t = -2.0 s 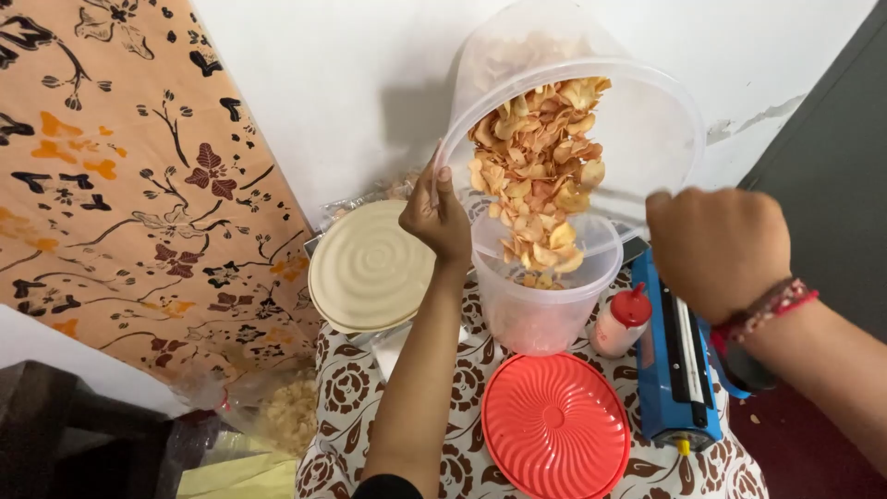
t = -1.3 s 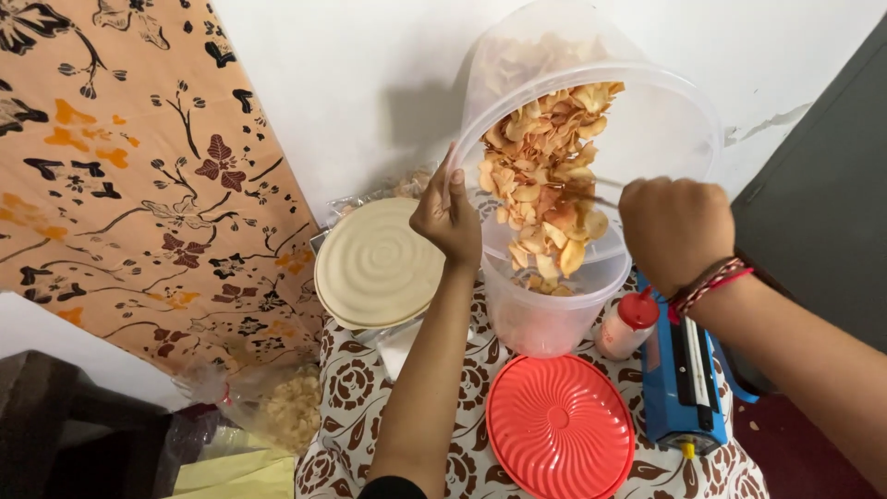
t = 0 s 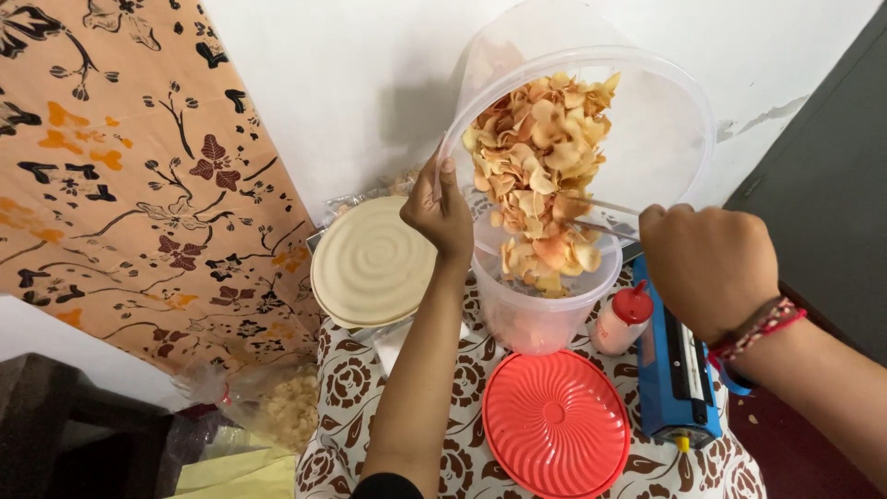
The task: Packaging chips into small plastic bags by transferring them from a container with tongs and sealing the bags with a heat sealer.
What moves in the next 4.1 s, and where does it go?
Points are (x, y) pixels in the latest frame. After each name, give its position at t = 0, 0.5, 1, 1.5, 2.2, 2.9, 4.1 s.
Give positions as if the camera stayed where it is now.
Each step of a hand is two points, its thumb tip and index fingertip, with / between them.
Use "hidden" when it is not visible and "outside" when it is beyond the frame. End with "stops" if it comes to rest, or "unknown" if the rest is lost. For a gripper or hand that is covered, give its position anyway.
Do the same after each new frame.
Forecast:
metal tongs: (610, 218) (613, 209) (599, 211) (564, 156) (562, 201) (603, 229) (613, 234)
right hand: (693, 236)/(684, 265) (694, 222)/(682, 252) (682, 229)/(668, 252) (617, 178)/(612, 179) (626, 208)/(626, 212) (680, 234)/(670, 227) (698, 246)/(688, 274)

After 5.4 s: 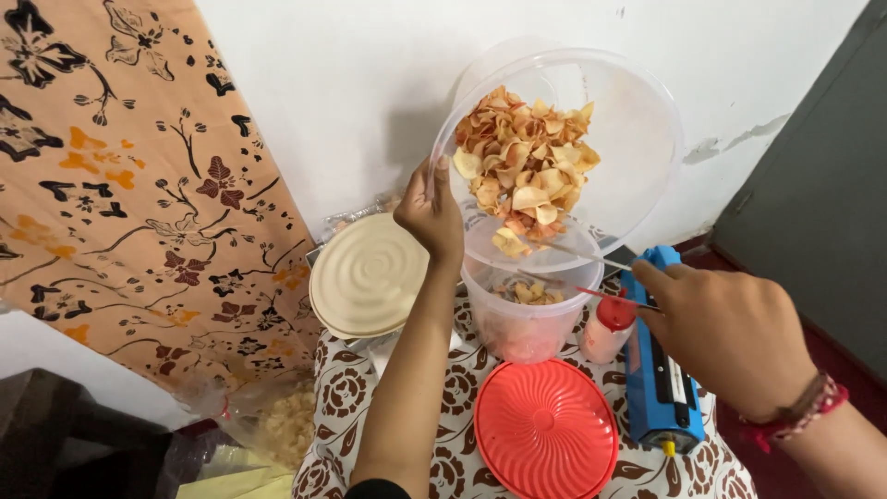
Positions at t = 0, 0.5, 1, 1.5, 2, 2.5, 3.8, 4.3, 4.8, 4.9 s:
large clear plastic tub of chips: (554, 150) (527, 114) (522, 157) (526, 159) (526, 169) stops
metal tongs: (599, 277) (646, 281) (663, 278) (625, 277) (598, 308) (581, 450) (557, 439) (542, 372) stops
cream round lid: (371, 274) (371, 274) (371, 274) (371, 274) (371, 274) (382, 275) (481, 77) (523, 135) stops
left hand: (442, 161)/(435, 153) (424, 88)/(421, 136) (442, 134)/(447, 158) (460, 136)/(468, 167) (457, 196)/(435, 227) (347, 287)/(320, 291) (491, 137)/(486, 128) (537, 193)/(533, 177) outside (500, 58)/(480, 33)
right hand: (641, 313)/(644, 272) (692, 321)/(708, 279) (707, 337)/(728, 280) (656, 341)/(670, 290) (638, 367)/(648, 317) outside/(623, 448) (600, 469)/(610, 432) (664, 441)/(665, 349) unknown

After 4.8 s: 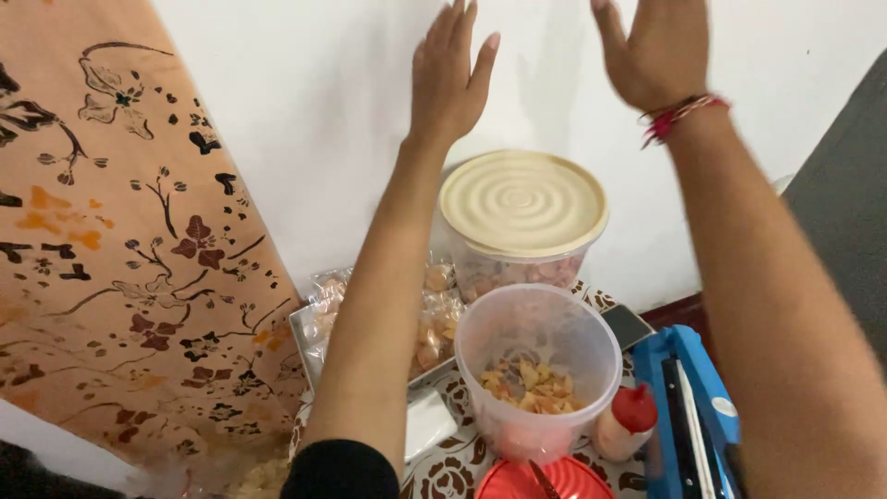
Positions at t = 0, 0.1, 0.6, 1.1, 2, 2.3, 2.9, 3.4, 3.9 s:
left hand: (494, 52)/(480, 12) (498, 120)/(478, 95) (506, 184)/(474, 166) (523, 197)/(469, 172) (512, 190)/(470, 175) (498, 195)/(469, 176) (511, 186)/(472, 175) (502, 178)/(471, 169) (449, 232)/(430, 199)

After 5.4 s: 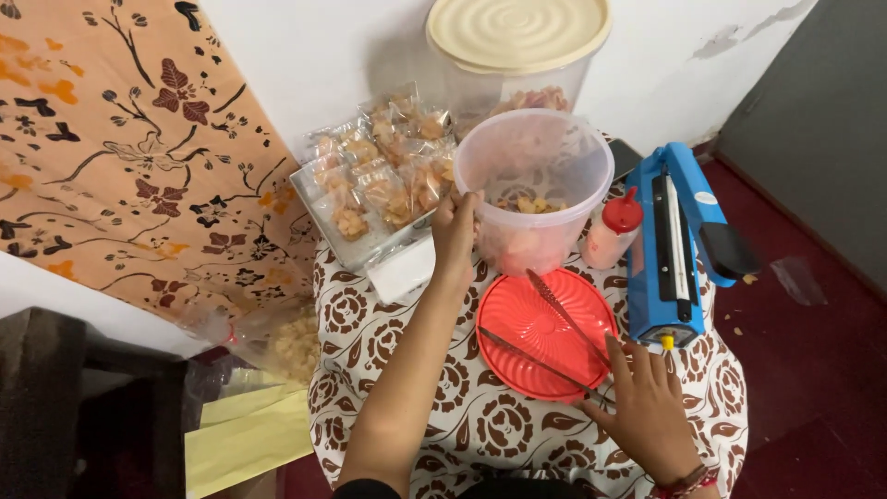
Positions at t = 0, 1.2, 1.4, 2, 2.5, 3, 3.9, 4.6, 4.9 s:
smaller clear plastic container: (532, 189) (442, 233) (443, 234) (448, 231) (453, 231) (447, 222) (526, 289) (534, 297) (534, 297)
metal tongs: (557, 347) (561, 3) (532, 11) (535, 31) stops
red round swirl lid: (546, 334) (546, 334) (546, 334) (546, 334) (546, 334) (561, 329) (541, 242) (537, 261) (542, 246)
left hand: (478, 194)/(466, 212) (351, 257)/(355, 248) (354, 260)/(359, 258) (376, 269)/(367, 284) (380, 269)/(376, 269) (372, 253)/(375, 258) (441, 258)/(448, 294) (470, 120)/(457, 41) (518, 213)/(503, 168)
right hand: (575, 398)/(609, 335) (580, 41)/(628, 12) (546, 34)/(590, 18) (591, 359)/(623, 320) (616, 352)/(594, 349) (625, 341)/(612, 350) (536, 327)/(522, 312) (547, 142)/(567, 58) (527, 209)/(539, 159)

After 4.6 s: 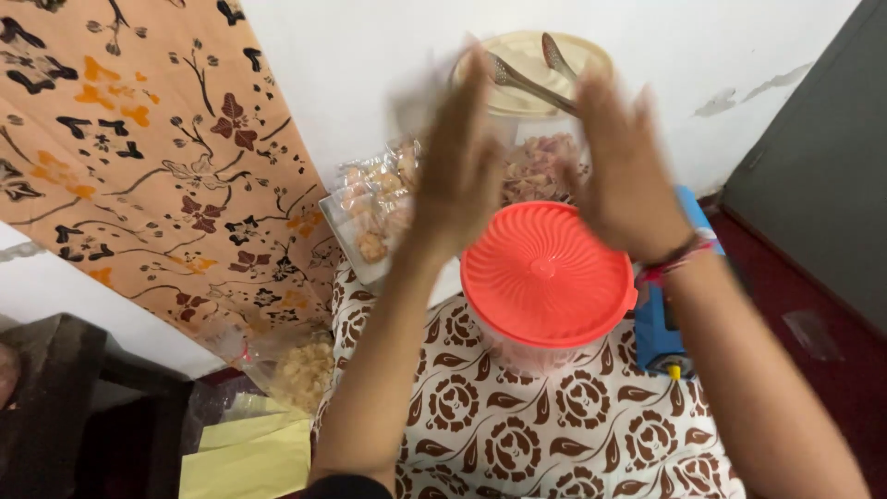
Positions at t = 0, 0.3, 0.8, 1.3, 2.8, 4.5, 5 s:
smaller clear plastic container: (541, 308) (541, 308) (541, 308) (541, 308) (579, 322) (535, 272) (530, 259)
red round swirl lid: (546, 273) (551, 267) (556, 268) (558, 270) (580, 315) (545, 363) (535, 329)
left hand: (492, 144)/(485, 79) (529, 237)/(517, 197) (540, 235)/(518, 191) (521, 241)/(519, 190) (497, 325)/(495, 259) (438, 340)/(447, 297) (443, 322)/(452, 289)
right hand: (557, 168)/(575, 97) (538, 233)/(549, 190) (526, 274)/(551, 188) (478, 292)/(497, 204) (697, 277)/(681, 314) (645, 336)/(639, 335) (615, 314)/(623, 329)

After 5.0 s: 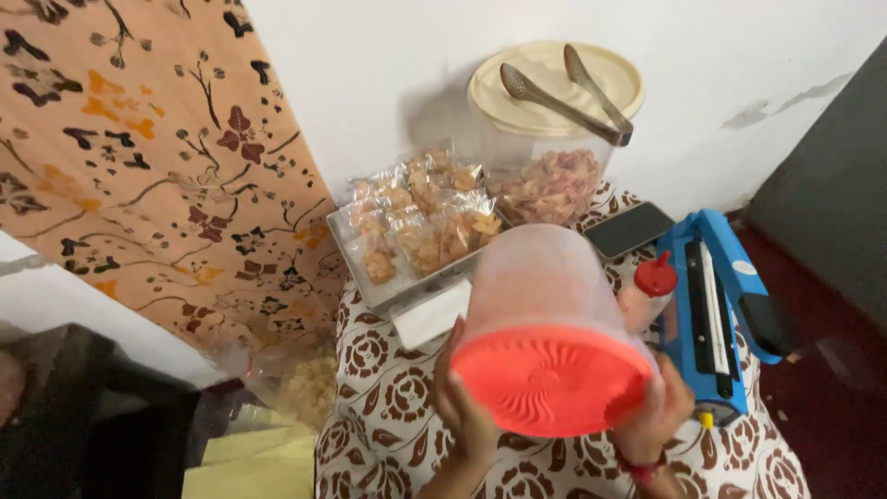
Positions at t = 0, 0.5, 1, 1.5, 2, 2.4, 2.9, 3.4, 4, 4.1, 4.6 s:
smaller clear plastic container: (546, 302) (555, 301) (557, 343) (555, 365) (537, 367) (556, 350) (569, 356) (569, 294) (569, 358) (569, 334) (566, 342)
red round swirl lid: (550, 380) (555, 360) (559, 333) (559, 341) (540, 343) (556, 353) (571, 363) (600, 415) (569, 369) (582, 398) (567, 349)
left hand: (450, 372)/(462, 334) (462, 349)/(465, 312) (508, 369)/(454, 298) (466, 334)/(437, 303) (458, 337)/(429, 311) (479, 386)/(461, 317) (491, 393)/(475, 313) (493, 446)/(474, 337) (490, 388)/(477, 322) (490, 384)/(477, 318) (489, 371)/(478, 309)
right hand: (640, 369)/(648, 384) (650, 357)/(651, 390) (650, 368)/(638, 382) (673, 354)/(656, 361) (657, 334)/(612, 339) (664, 363)/(644, 366) (673, 379)/(654, 358) (716, 431)/(692, 382) (683, 390)/(651, 381) (709, 414)/(677, 392) (685, 372)/(649, 350)

